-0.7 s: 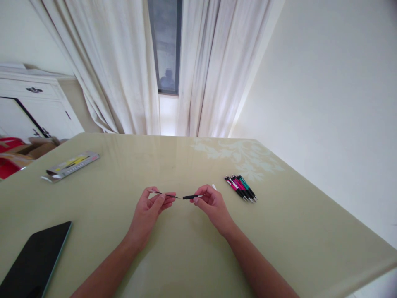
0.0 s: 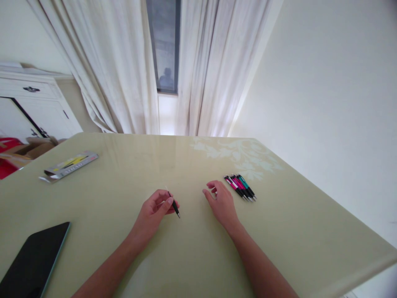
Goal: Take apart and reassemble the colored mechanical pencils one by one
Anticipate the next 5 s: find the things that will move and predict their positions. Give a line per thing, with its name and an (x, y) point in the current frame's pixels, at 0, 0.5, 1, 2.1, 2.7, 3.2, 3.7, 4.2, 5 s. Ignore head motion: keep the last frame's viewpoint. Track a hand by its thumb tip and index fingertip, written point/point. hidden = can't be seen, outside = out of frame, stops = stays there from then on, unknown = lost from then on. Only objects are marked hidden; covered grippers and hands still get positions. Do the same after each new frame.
white mechanical pencil barrel: (216, 193) (197, 201) (195, 202) (200, 196) (193, 202) (190, 205) (187, 209) (188, 205) (190, 207)
black pencil grip with metal tip: (176, 208) (164, 212) (165, 212) (164, 209) (163, 210) (158, 209) (161, 212) (164, 210) (169, 208)
thin black refill tube: (170, 196) (178, 203) (180, 206) (174, 201) (167, 200) (160, 199) (164, 203) hidden hidden
left hand: (175, 197)/(172, 199) (178, 206)/(179, 206) (179, 207)/(179, 209) (172, 204)/(176, 202) (178, 203)/(181, 201) (178, 202)/(177, 202) (181, 207)/(179, 207) (175, 208)/(178, 211) (176, 207)/(180, 204)
right hand: (205, 190)/(206, 188) (196, 201)/(193, 197) (195, 205)/(189, 202) (200, 197)/(194, 195) (183, 203)/(183, 204) (188, 209)/(182, 206) (184, 212)/(177, 211) (188, 207)/(179, 201) (187, 208)/(184, 207)

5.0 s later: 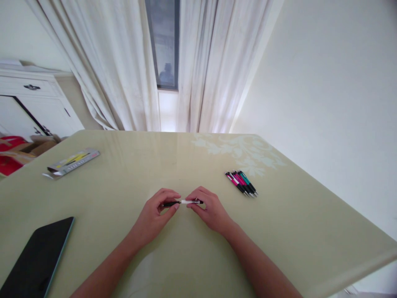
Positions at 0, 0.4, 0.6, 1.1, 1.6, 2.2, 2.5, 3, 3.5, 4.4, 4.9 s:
white mechanical pencil barrel: (190, 202) (190, 202) (190, 203) (189, 201) (190, 200) (190, 202) (190, 201) (191, 200) (191, 199) (194, 199) (197, 196)
black pencil grip with metal tip: (170, 204) (172, 204) (173, 205) (170, 204) (178, 200) (178, 202) (179, 201) (179, 200) (179, 198) (181, 201) (180, 202)
left hand: (178, 203)/(181, 200) (179, 206)/(181, 204) (180, 207)/(182, 204) (179, 204)/(180, 203) (174, 200)/(175, 203) (175, 200)/(175, 204) (175, 199)/(175, 202) (176, 200)/(174, 204) (173, 196)/(175, 205) (175, 202)/(178, 201) (179, 205)/(180, 203)
right hand: (189, 203)/(186, 202) (187, 204)/(185, 204) (187, 203)/(184, 203) (187, 204)/(187, 203) (193, 197)/(193, 209) (192, 198)/(192, 210) (193, 197)/(193, 208) (193, 196)/(193, 208) (193, 196)/(193, 207) (194, 192)/(194, 207) (195, 191)/(196, 189)

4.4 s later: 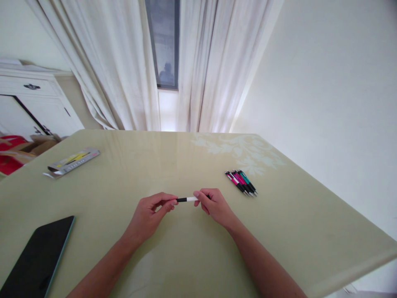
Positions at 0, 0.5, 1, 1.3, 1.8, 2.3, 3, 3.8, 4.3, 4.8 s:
white mechanical pencil barrel: (194, 199) (197, 196) (200, 195) (205, 188) (231, 175) hidden hidden hidden hidden hidden
black pencil grip with metal tip: (181, 200) (180, 201) (181, 204) (190, 196) (226, 190) hidden hidden hidden hidden hidden
bunch of colored mechanical pencils: (241, 183) (241, 183) (241, 183) (241, 183) (241, 183) (241, 183) (235, 177) (244, 175) hidden (240, 207)
left hand: (175, 201)/(178, 200) (179, 205)/(181, 202) (181, 208)/(183, 204) (179, 204)/(180, 204) (179, 204)/(182, 205) (180, 205)/(182, 207) (181, 205)/(183, 207) (183, 205)/(185, 205) (218, 195)/(220, 191) (217, 194)/(212, 194)
right hand: (194, 191)/(194, 206) (195, 191)/(196, 188) (191, 196)/(189, 198) (204, 184)/(201, 188) (233, 167)/(224, 174) (234, 175)/(243, 171) (232, 184)/(232, 180) (217, 174)/(223, 179) unknown

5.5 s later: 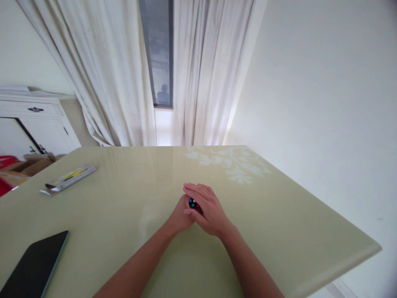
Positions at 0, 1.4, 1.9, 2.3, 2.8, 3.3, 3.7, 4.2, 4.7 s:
bunch of colored mechanical pencils: (194, 204) (154, 192) (124, 188) (125, 190) (123, 188) (124, 190) (124, 189) (121, 192) (121, 189)
left hand: (209, 208)/(202, 204) (174, 188)/(164, 190) (142, 188)/(130, 183) (145, 181)/(129, 180) (144, 182)/(122, 177) (149, 185)/(128, 177) (150, 182)/(135, 173) (150, 183)/(134, 175) (150, 187)/(144, 182)
right hand: (185, 213)/(181, 190) (174, 220)/(175, 216) (186, 211)/(185, 204) (186, 211)/(185, 203) (186, 212)/(185, 204) (186, 213)/(184, 205) stops

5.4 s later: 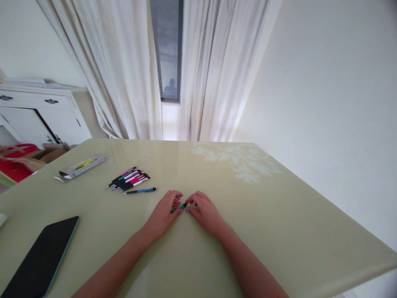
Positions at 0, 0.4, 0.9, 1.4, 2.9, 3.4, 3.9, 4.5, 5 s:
teal mechanical pencil barrel: (180, 207) (183, 201) (181, 194) (182, 196) (183, 199) (184, 198) (188, 191) (203, 180) (219, 185)
left hand: (181, 208)/(186, 200) (174, 210)/(177, 210) (173, 210)/(177, 209) (172, 208)/(174, 212) (176, 211)/(176, 212) (174, 211)/(177, 211) (171, 206)/(173, 208) (170, 206)/(172, 205) (173, 209)/(176, 208)
right hand: (188, 209)/(186, 205) (190, 206)/(190, 210) (191, 207)/(193, 216) (194, 206)/(196, 213) (192, 207)/(194, 214) (193, 206)/(193, 211) (198, 199)/(193, 198) (209, 187)/(208, 187) (226, 192)/(226, 192)

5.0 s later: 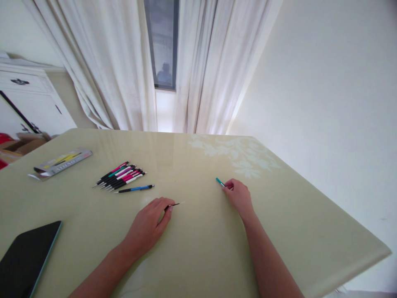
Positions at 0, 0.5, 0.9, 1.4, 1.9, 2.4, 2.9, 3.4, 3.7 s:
black pencil grip with metal tip: (167, 208) (167, 213) (166, 209) (165, 215) (166, 216) (167, 217) (166, 217) (170, 207) (170, 210)
thin black refill tube: (176, 204) (182, 210) (190, 200) (208, 184) (207, 183) (199, 187) stops
left hand: (172, 208)/(175, 206) (178, 212)/(173, 216) (173, 208)/(174, 209) (176, 211)/(177, 214) (177, 212)/(178, 215) (177, 213)/(179, 215) (177, 213)/(179, 214) (173, 207)/(179, 204) (176, 211)/(182, 206)
right hand: (225, 188)/(225, 188) (193, 201)/(195, 201) (200, 198)/(200, 200) (214, 190)/(213, 192) (196, 198)/(195, 196) (203, 192)/(201, 194) (181, 214)/(180, 215) (208, 190)/(209, 193) (195, 198)/(195, 197)

